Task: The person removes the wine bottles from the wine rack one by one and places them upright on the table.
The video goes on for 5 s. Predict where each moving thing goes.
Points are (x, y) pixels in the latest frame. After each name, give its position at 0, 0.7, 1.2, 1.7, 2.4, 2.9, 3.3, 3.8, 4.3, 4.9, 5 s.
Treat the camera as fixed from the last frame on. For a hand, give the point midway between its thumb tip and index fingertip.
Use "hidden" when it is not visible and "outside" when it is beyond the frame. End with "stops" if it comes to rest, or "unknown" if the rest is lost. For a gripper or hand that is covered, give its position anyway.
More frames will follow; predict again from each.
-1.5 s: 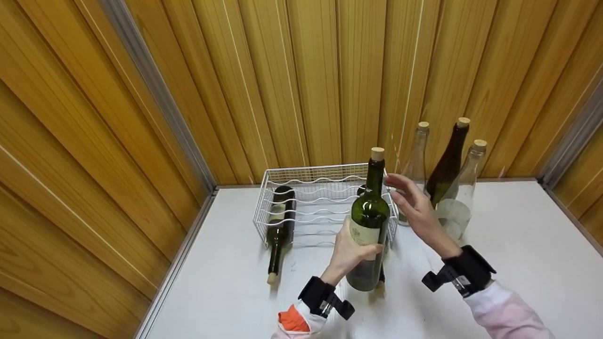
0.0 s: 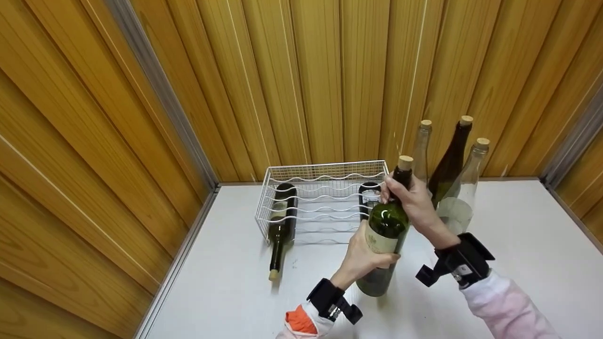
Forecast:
green wine bottle with cream label: (384, 233) (393, 232) (417, 225) (427, 214) (421, 207) stops
left hand: (395, 246) (396, 239) (375, 228) (372, 230) stops
right hand: (391, 186) (396, 188) (418, 182) (433, 173) (431, 167) (430, 168) (430, 168) (429, 167) (427, 166) (451, 150) (449, 153)

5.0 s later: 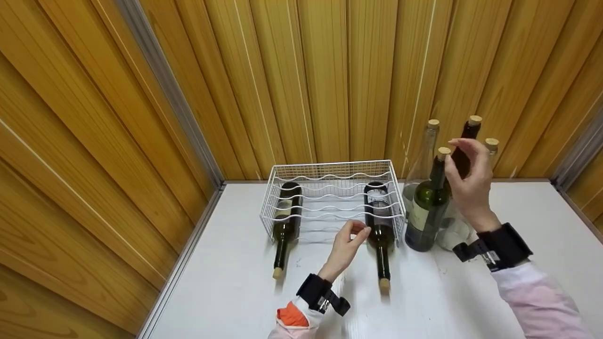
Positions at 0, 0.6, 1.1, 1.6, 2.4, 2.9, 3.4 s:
left hand: (373, 231) (369, 223) (339, 201) (304, 183) (272, 199) stops
right hand: (457, 154) (396, 206) (383, 239) (386, 250) (391, 256) (382, 256) (377, 253)

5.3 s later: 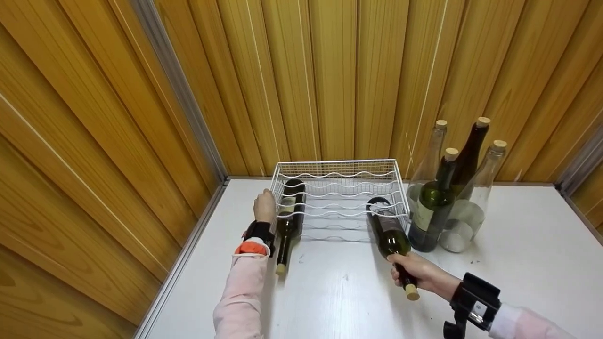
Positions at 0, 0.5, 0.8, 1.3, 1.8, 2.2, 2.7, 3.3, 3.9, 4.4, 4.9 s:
green wine bottle with dark label: (390, 236) (392, 245) (393, 247) (387, 253) (384, 248) (387, 247) (389, 241) (390, 239) (391, 240) (391, 242) (392, 246)
right hand: (394, 264) (402, 271) (407, 275) (413, 280) (416, 275) (419, 268) (424, 263) (426, 259) (431, 259) stops

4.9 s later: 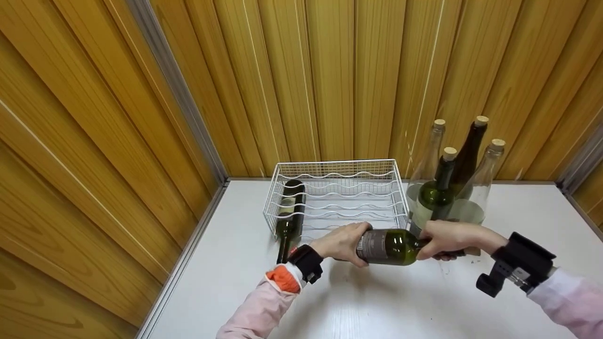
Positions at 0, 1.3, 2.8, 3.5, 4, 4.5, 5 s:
green wine bottle with dark label: (391, 246) (387, 244) (387, 225) (399, 230) (401, 231) (413, 233) (442, 232)
left hand: (374, 253) (372, 254) (388, 247) (401, 252) (404, 252) (401, 247) (388, 241)
right hand: (430, 262) (424, 206) (432, 183) (415, 179) (413, 184) (424, 184) (458, 187)

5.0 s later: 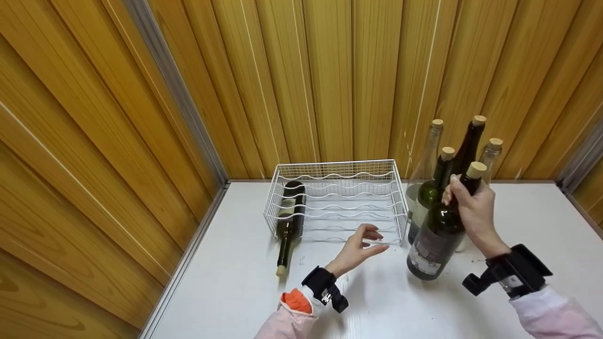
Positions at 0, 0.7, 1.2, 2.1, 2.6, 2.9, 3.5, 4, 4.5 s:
green wine bottle with dark label: (441, 231) (475, 233) stops
left hand: (388, 241) (380, 240) (377, 241) (375, 241) (375, 241) (375, 241) (375, 241) (373, 238) (331, 200)
right hand: (456, 186) (490, 192) (495, 194) (491, 196) (489, 197) (487, 195) (497, 182) (501, 179) (421, 210)

